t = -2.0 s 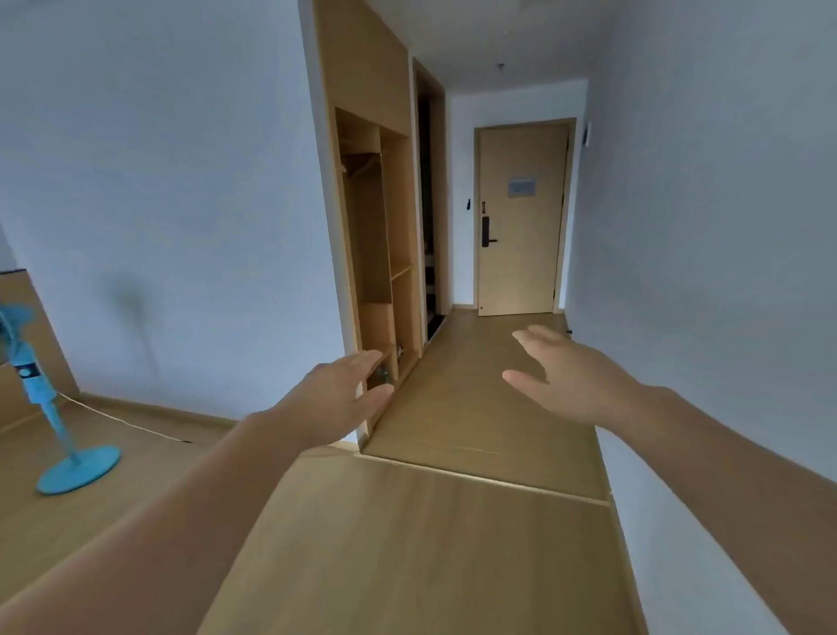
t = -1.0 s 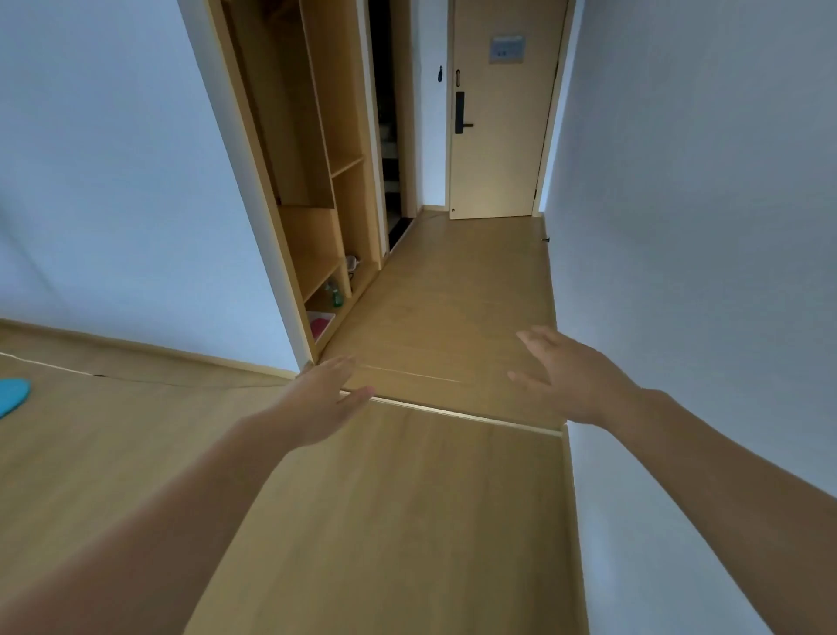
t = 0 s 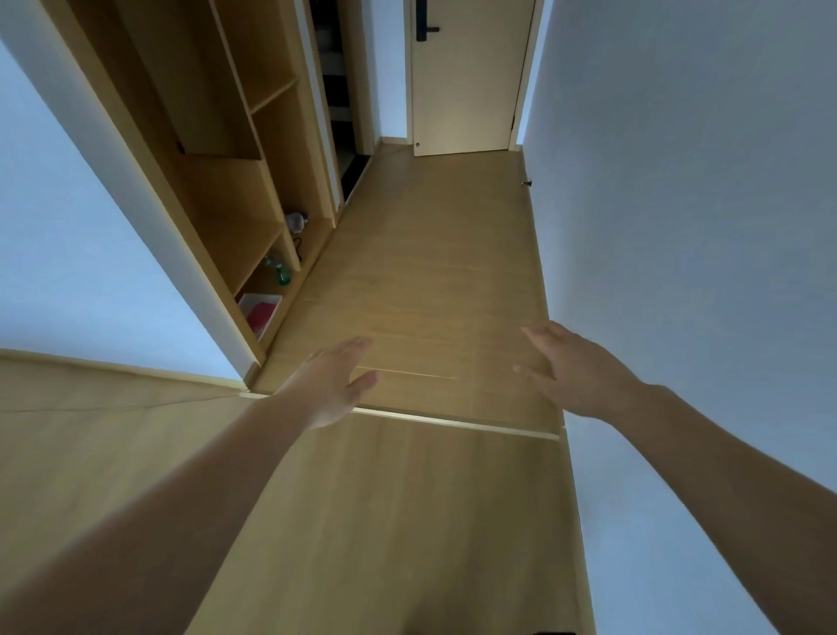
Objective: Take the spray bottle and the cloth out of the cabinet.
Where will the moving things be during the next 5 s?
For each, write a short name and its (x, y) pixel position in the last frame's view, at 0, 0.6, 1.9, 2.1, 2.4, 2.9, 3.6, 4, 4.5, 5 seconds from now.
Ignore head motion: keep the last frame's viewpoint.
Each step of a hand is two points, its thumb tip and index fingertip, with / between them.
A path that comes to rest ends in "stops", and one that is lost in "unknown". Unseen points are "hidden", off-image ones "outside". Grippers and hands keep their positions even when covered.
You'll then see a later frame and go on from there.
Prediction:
left hand: (378, 370)/(373, 333) (419, 256)/(404, 240) (343, 154)/(334, 154) (337, 146)/(327, 139) (327, 139)/(314, 132) (261, 141)/(246, 142) (217, 130)/(197, 130) (228, 144)/(210, 145) (246, 187)/(232, 192) (274, 245)/(262, 248)
right hand: (515, 362)/(522, 319) (500, 221)/(497, 199) (378, 123)/(366, 114) (365, 114)/(351, 108) (344, 110)/(328, 105) (280, 114)/(265, 108) (232, 110)/(217, 107) (240, 129)/(225, 127) (252, 171)/(240, 171) (282, 230)/(273, 230)

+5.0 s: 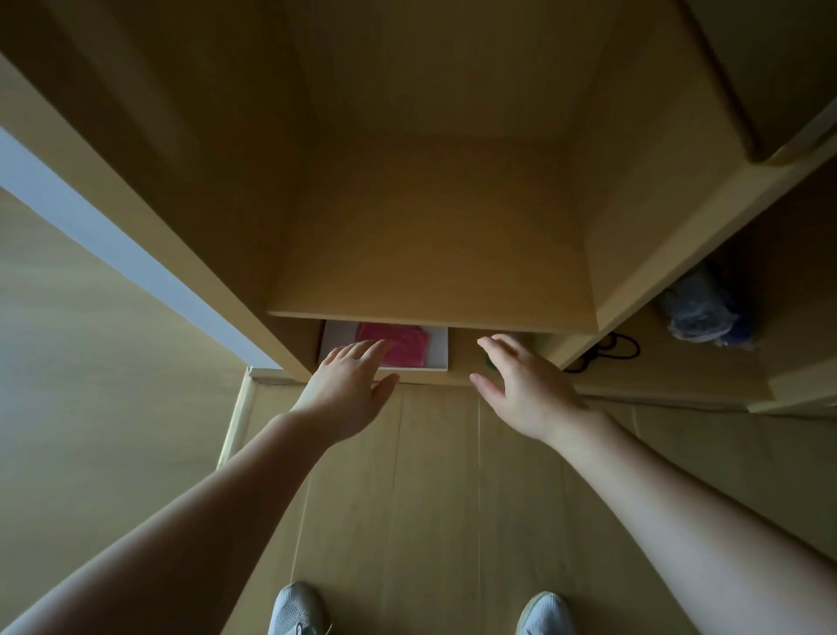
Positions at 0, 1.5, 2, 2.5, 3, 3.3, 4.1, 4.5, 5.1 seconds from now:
teal spray bottle: hidden (498, 352) (478, 385) (424, 405) (379, 410) (346, 412) (329, 414) (327, 416) (358, 412)
pink cloth: (395, 344) (395, 344) (395, 344) (395, 344) (395, 344) (395, 344) (390, 341) (389, 341) (374, 379)
left hand: (393, 374)/(386, 337) (410, 379)/(411, 354) (421, 383)/(423, 356) (416, 396)/(418, 371) (372, 395)/(371, 386) (343, 396)/(341, 389) (323, 401)/(324, 394) (323, 405)/(323, 399) (355, 400)/(357, 391)
right hand: (472, 373)/(480, 340) (506, 341)/(518, 322) (485, 366)/(481, 351) (432, 392)/(417, 379) (389, 391)/(380, 379) (393, 371)/(388, 356) (385, 356)/(388, 348) (394, 351)/(390, 360) (383, 368)/(378, 367)

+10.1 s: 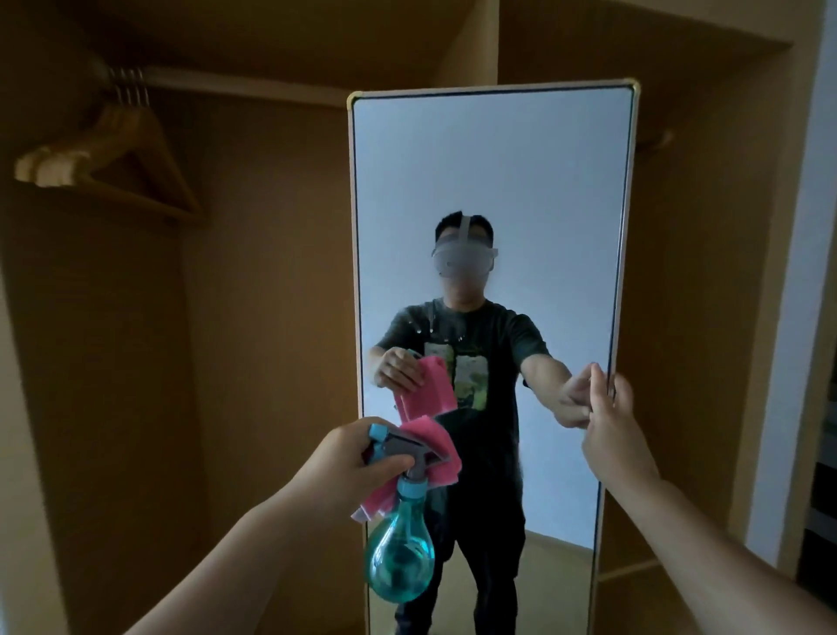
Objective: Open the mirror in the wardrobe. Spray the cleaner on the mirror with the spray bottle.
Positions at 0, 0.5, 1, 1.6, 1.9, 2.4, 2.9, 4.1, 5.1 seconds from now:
teal spray bottle: (403, 526) (415, 529) (426, 514) (496, 467) (502, 450) (457, 328) (509, 342) (604, 339) (632, 392)
pink cloth: (421, 458) (434, 461) (407, 455) (406, 444) (408, 438) (306, 399) (306, 359) (370, 344) (388, 375)
left hand: (407, 459)/(403, 449) (420, 460)/(417, 446) (417, 441)/(414, 428) (434, 416)/(431, 389) (433, 399)/(425, 374) (298, 376)/(312, 343) (306, 340)/(313, 306) (365, 329)/(375, 299) (381, 362)/(393, 333)
right hand: (599, 423)/(594, 365) (567, 419)/(572, 370) (426, 478)/(444, 446) (471, 441)/(468, 424) (471, 391)/(441, 366) (415, 254)/(401, 243) (462, 258)/(466, 254) (559, 246)/(574, 246) (598, 300)/(595, 302)

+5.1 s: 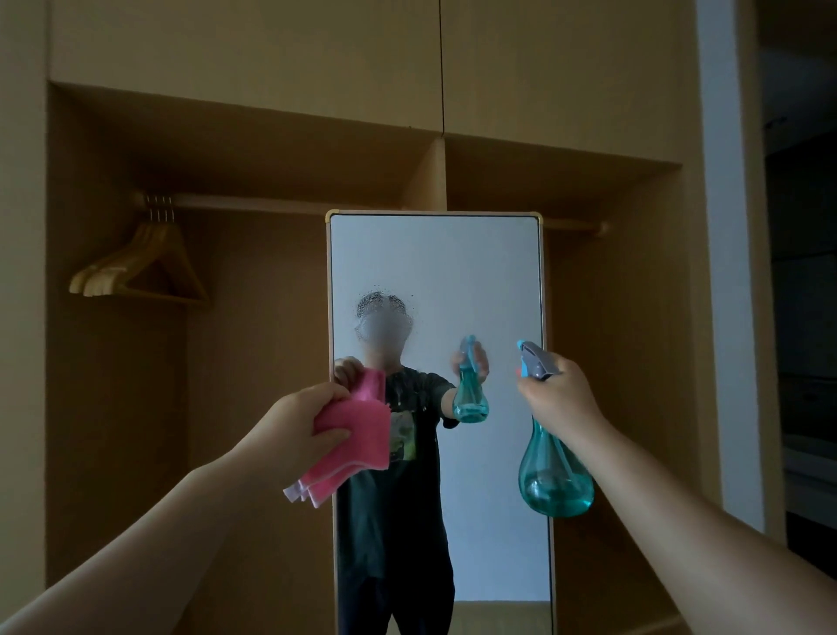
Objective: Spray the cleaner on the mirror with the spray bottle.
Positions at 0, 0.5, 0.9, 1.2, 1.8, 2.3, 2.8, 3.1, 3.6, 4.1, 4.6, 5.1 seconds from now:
teal spray bottle: (552, 452) (559, 509) (555, 551) (542, 567) (517, 569) (468, 564) (458, 602) outside outside outside outside outside
pink cloth: (349, 443) (347, 478) (343, 503) (332, 514) (322, 514) (287, 539) (267, 568) (263, 601) (267, 626) outside outside outside
left hand: (344, 432)/(354, 408) (343, 467)/(354, 443) (340, 490)/(350, 467) (328, 503)/(339, 477) (320, 503)/(331, 477) (287, 525)/(299, 500) (267, 553)/(278, 528) (264, 583)/(274, 560) (270, 610)/(282, 584) (291, 630)/(303, 606) (323, 628)/(334, 606) (333, 633)/(342, 610)
right hand: (521, 376)/(520, 377) (519, 425)/(518, 421) (522, 471)/(514, 449) (507, 482)/(501, 462) (470, 484)/(474, 486) (436, 491)/(426, 474) (418, 523)/(420, 515) (419, 584)/(416, 564) (413, 622)/(413, 622) outside/(458, 614) outside outside/(520, 620)

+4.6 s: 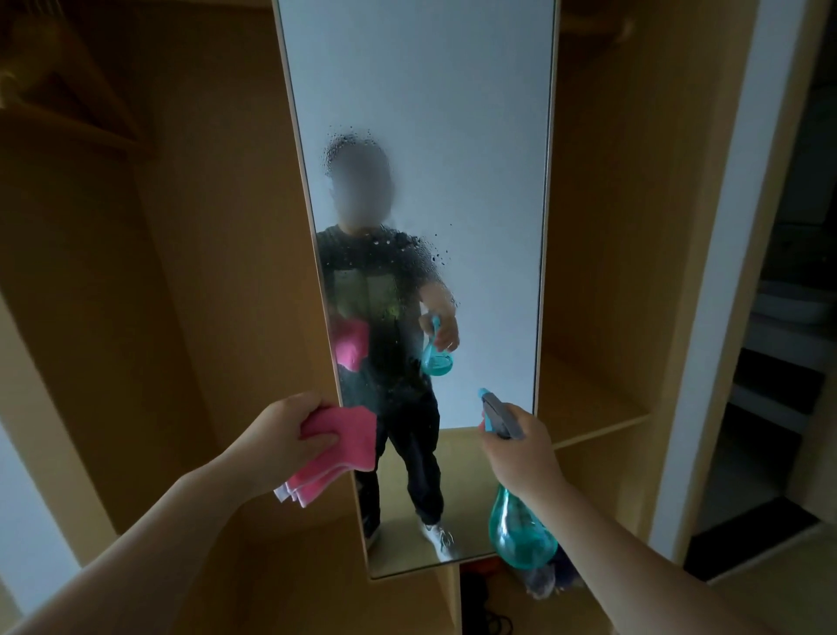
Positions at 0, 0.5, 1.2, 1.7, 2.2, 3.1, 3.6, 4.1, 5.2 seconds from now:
teal spray bottle: (519, 503) (541, 499) (564, 516) (555, 556) (557, 590) (495, 592) (477, 600) (459, 620) outside
pink cloth: (336, 445) (345, 447) (358, 461) (357, 495) (355, 510) (318, 531) (304, 543) (294, 568) (358, 596)
left hand: (334, 435)/(341, 418) (343, 438)/(349, 421) (355, 452)/(362, 434) (354, 485)/(362, 468) (354, 500)/(360, 482) (316, 518)/(320, 502) (300, 533)/(304, 515) (292, 558)/(298, 535) (356, 585)/(363, 562)
right hand: (480, 432)/(485, 433) (511, 433)/(509, 420) (539, 443)/(537, 435) (526, 493)/(520, 472) (526, 516)/(519, 510) (456, 526)/(451, 512) (436, 533)/(425, 526) (421, 554)/(410, 543) (482, 606)/(472, 591)

